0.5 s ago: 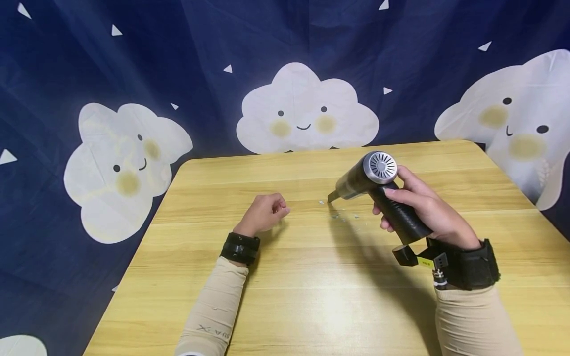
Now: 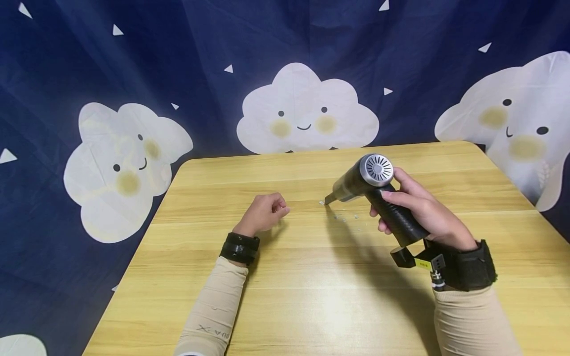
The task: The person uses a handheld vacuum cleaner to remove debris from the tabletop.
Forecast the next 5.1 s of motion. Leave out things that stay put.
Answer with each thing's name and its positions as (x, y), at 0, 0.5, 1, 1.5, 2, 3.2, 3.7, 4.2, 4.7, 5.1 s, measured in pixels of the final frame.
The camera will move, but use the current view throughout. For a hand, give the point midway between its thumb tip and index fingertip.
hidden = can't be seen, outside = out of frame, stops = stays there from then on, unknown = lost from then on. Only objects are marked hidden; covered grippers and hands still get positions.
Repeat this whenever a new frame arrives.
black handheld vacuum cleaner: (371, 186) (368, 187) (367, 187) (369, 187) (378, 185) (379, 193) (385, 190) (388, 188) stops
right hand: (376, 182) (374, 183) (373, 183) (375, 184) (384, 180) (387, 190) (393, 187) (396, 187) (401, 185) (402, 187)

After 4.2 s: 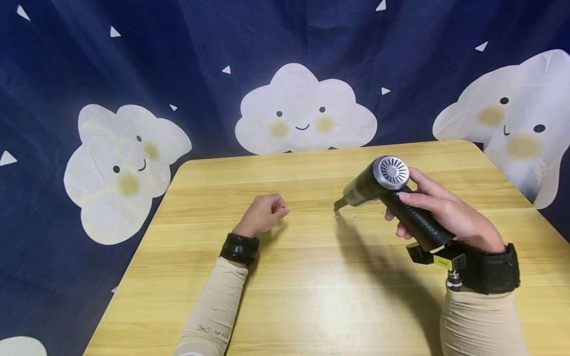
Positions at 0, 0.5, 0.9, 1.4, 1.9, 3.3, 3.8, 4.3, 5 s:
black handheld vacuum cleaner: (385, 188) (388, 188) (389, 188) (390, 189) (392, 190) (392, 196) (390, 198) (388, 198) (400, 192)
right hand: (393, 186) (397, 185) (398, 186) (398, 187) (399, 187) (401, 193) (399, 195) (398, 195) (410, 187)

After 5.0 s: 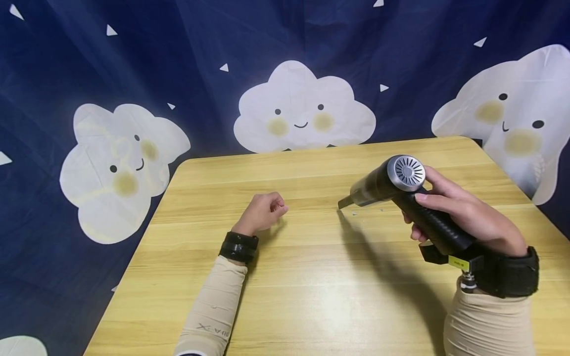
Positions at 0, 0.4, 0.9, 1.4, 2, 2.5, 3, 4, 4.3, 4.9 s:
black handheld vacuum cleaner: (399, 189) (404, 190) (407, 191) (416, 195) (412, 195) (409, 196) (409, 195) (420, 192) stops
right hand: (409, 183) (414, 184) (420, 186) (427, 192) (423, 192) (421, 194) (421, 192) (435, 187) (435, 187) (439, 184)

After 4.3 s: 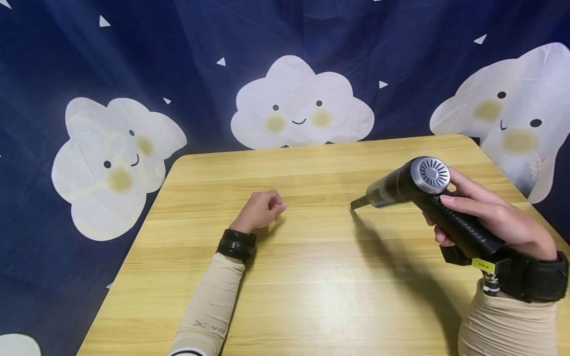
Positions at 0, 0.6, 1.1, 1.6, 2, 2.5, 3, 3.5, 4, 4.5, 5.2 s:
black handheld vacuum cleaner: (419, 191) (423, 188) (419, 189) (415, 190) (416, 189) (423, 186) (436, 185) (448, 186) (465, 188) (463, 189) (460, 190)
right hand: (434, 186) (439, 183) (434, 184) (429, 183) (428, 184) (437, 183) (451, 181) (464, 181) (482, 183) stops

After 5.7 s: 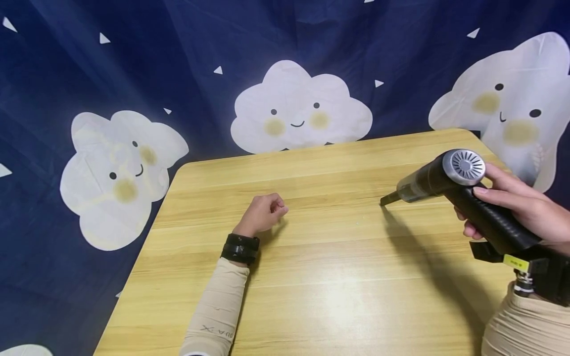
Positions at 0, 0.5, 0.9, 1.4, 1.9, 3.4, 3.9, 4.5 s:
black handheld vacuum cleaner: (452, 185) (445, 184) (444, 186) (441, 187) (437, 188) (434, 189) stops
right hand: (466, 178) (462, 178) (462, 179) (456, 182) (453, 184) (449, 185) stops

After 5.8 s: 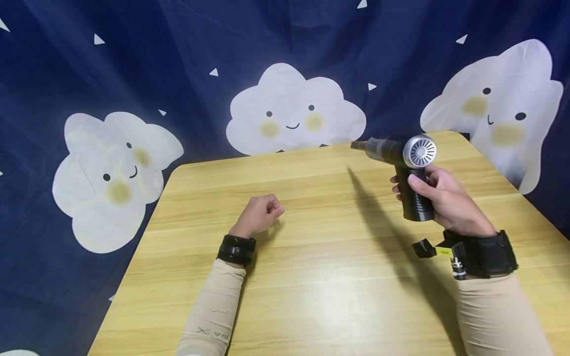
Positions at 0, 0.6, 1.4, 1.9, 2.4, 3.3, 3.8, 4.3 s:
black handheld vacuum cleaner: (408, 165) (402, 163) (410, 161) (410, 161) (413, 160) (399, 147) (375, 152) (359, 166)
left hand: (280, 212) (280, 212) (279, 212) (281, 211) (293, 225) (283, 188) (282, 194) (282, 194)
right hand: (405, 174) (388, 173) (393, 174) (392, 174) (394, 173) (385, 162) (378, 174) (371, 183)

